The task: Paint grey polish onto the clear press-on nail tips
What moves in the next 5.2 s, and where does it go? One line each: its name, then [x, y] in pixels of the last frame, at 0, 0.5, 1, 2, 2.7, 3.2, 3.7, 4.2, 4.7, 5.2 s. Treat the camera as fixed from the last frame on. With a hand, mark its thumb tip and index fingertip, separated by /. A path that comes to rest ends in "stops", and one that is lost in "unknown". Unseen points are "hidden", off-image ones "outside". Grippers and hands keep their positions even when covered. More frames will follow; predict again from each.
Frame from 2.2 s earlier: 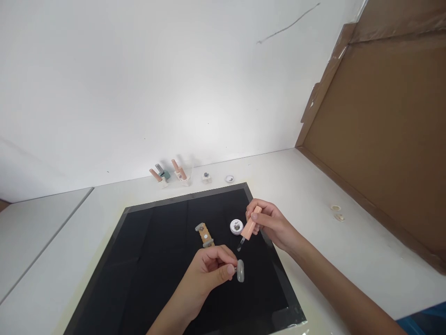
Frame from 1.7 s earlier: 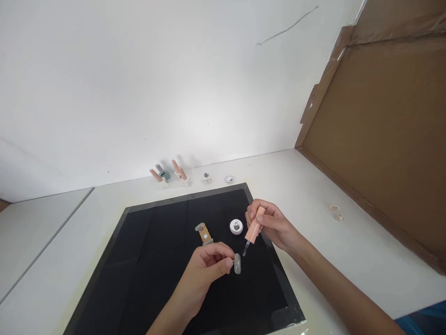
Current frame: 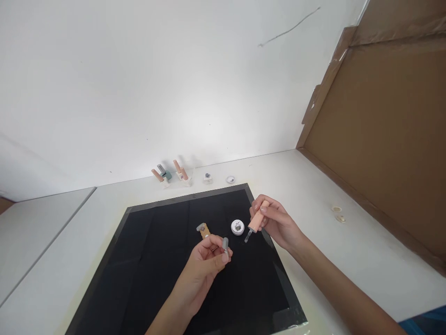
peach-capped nail polish brush: [257, 219] [257, 219] [257, 222] [255, 236] [255, 233] [257, 236] [252, 245] [252, 230] [254, 226] [253, 226]
grey press-on nail tip on metal holder: [226, 245] [228, 243] [236, 250] [240, 256] [243, 266] [241, 268] [239, 266] [238, 267] [232, 258] [235, 253]
left hand: [231, 254]/[223, 250] [229, 251]/[225, 250] [231, 249]/[233, 254] [235, 259]/[237, 256] [237, 264]/[239, 262] [238, 264]/[240, 261] [237, 262]/[239, 259] [237, 261]/[240, 261] [236, 255]/[238, 256] [229, 249]/[237, 258]
right hand: [258, 207]/[258, 212] [258, 207]/[258, 212] [257, 210]/[258, 214] [256, 226]/[256, 228] [255, 223]/[254, 225] [257, 225]/[256, 227] [253, 239]/[252, 236] [252, 219]/[252, 222] [254, 214]/[254, 218] [254, 214]/[253, 218]

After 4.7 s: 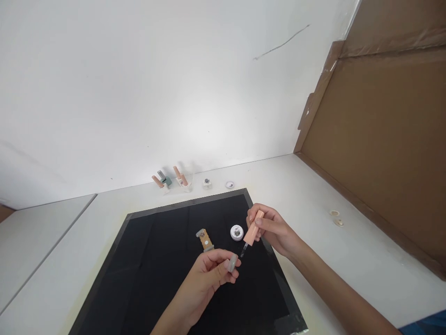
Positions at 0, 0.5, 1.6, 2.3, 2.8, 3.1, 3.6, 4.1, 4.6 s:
peach-capped nail polish brush: [253, 231] [252, 231] [251, 239] [253, 240] [253, 235] [255, 240] [253, 239] [254, 244] [254, 235]
grey press-on nail tip on metal holder: [232, 263] [235, 258] [240, 270] [241, 264] [244, 273] [241, 268] [244, 275] stops
left hand: [236, 259]/[238, 261] [229, 254]/[237, 263] [242, 272]/[242, 275] [241, 272]/[239, 270] [243, 278]/[243, 278] [242, 274]/[242, 275] [243, 280]/[243, 280] stops
right hand: [252, 219]/[253, 223] [252, 219]/[252, 223] [251, 229]/[251, 231] [252, 229]/[252, 231] [252, 224]/[253, 227] [254, 230]/[253, 232] [251, 228]/[252, 231] [251, 235]/[252, 235] [253, 222]/[254, 226]

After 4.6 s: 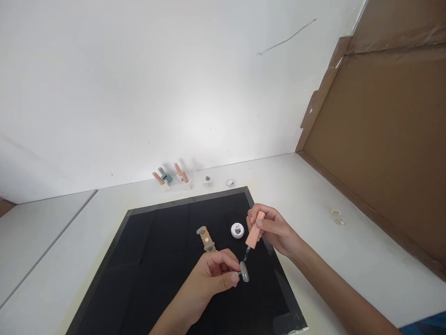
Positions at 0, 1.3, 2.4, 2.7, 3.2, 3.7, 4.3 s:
peach-capped nail polish brush: [254, 234] [255, 238] [255, 237] [252, 246] [250, 237] [255, 238] [252, 245]
right hand: [254, 221]/[255, 225] [252, 226]/[254, 229] [252, 225]/[253, 228] [249, 235]/[250, 236] [247, 224]/[248, 228] [253, 224]/[254, 228] [251, 234]/[251, 235]

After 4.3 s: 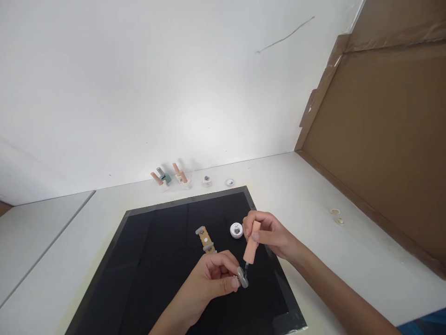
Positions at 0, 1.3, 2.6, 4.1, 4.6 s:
peach-capped nail polish brush: [252, 246] [254, 226] [254, 228] [250, 234] [250, 240]
grey press-on nail tip on metal holder: [242, 277] [230, 256] [229, 261] [236, 271] [237, 269]
left hand: [244, 284]/[241, 281] [229, 252]/[233, 258] [231, 261]/[231, 257] [236, 273]/[227, 270] [235, 273]/[228, 269]
right hand: [250, 235]/[250, 236] [253, 213]/[254, 218] [253, 216]/[253, 220] [251, 224]/[250, 226] [252, 231]/[250, 232]

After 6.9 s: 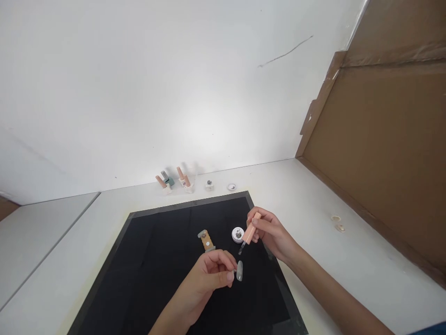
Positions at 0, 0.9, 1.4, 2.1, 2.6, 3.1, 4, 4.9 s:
peach-capped nail polish brush: [250, 231] [253, 239] [254, 247] [252, 235] [250, 243] [254, 245] [254, 244] [256, 237]
left hand: [237, 274]/[232, 273] [244, 286]/[235, 283] [243, 282]/[235, 281] [241, 280]/[235, 278] stops
right hand: [250, 219]/[251, 223] [251, 227]/[252, 230] [253, 237]/[253, 238] [250, 222]/[252, 226] [246, 232]/[249, 234] [252, 233]/[253, 235] [252, 231]/[254, 235] [254, 225]/[255, 230]

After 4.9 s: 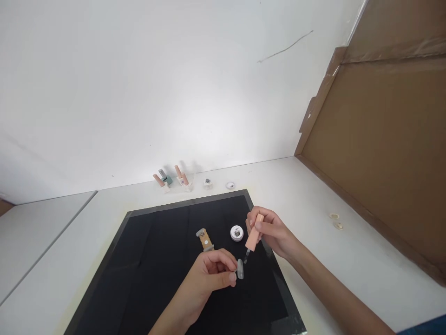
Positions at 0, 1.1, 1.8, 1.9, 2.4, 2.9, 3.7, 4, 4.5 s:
peach-capped nail polish brush: [254, 235] [252, 239] [249, 231] [251, 231] [249, 248] [251, 228] stops
grey press-on nail tip on metal holder: [240, 269] [239, 264] [241, 270] [240, 269] [237, 270] [223, 262] [187, 226] [186, 230] [192, 240]
left hand: [242, 277]/[236, 275] [239, 273]/[235, 271] [241, 279]/[235, 277] [241, 278]/[235, 276] [241, 275]/[235, 272] [229, 261]/[225, 260] [189, 230]/[189, 226] [187, 237]/[188, 234] [198, 242]/[197, 240]
right hand: [252, 223]/[254, 228] [250, 227]/[251, 231] [248, 218]/[249, 223] [250, 218]/[250, 222] [249, 239]/[247, 239] [251, 217]/[250, 221] stops

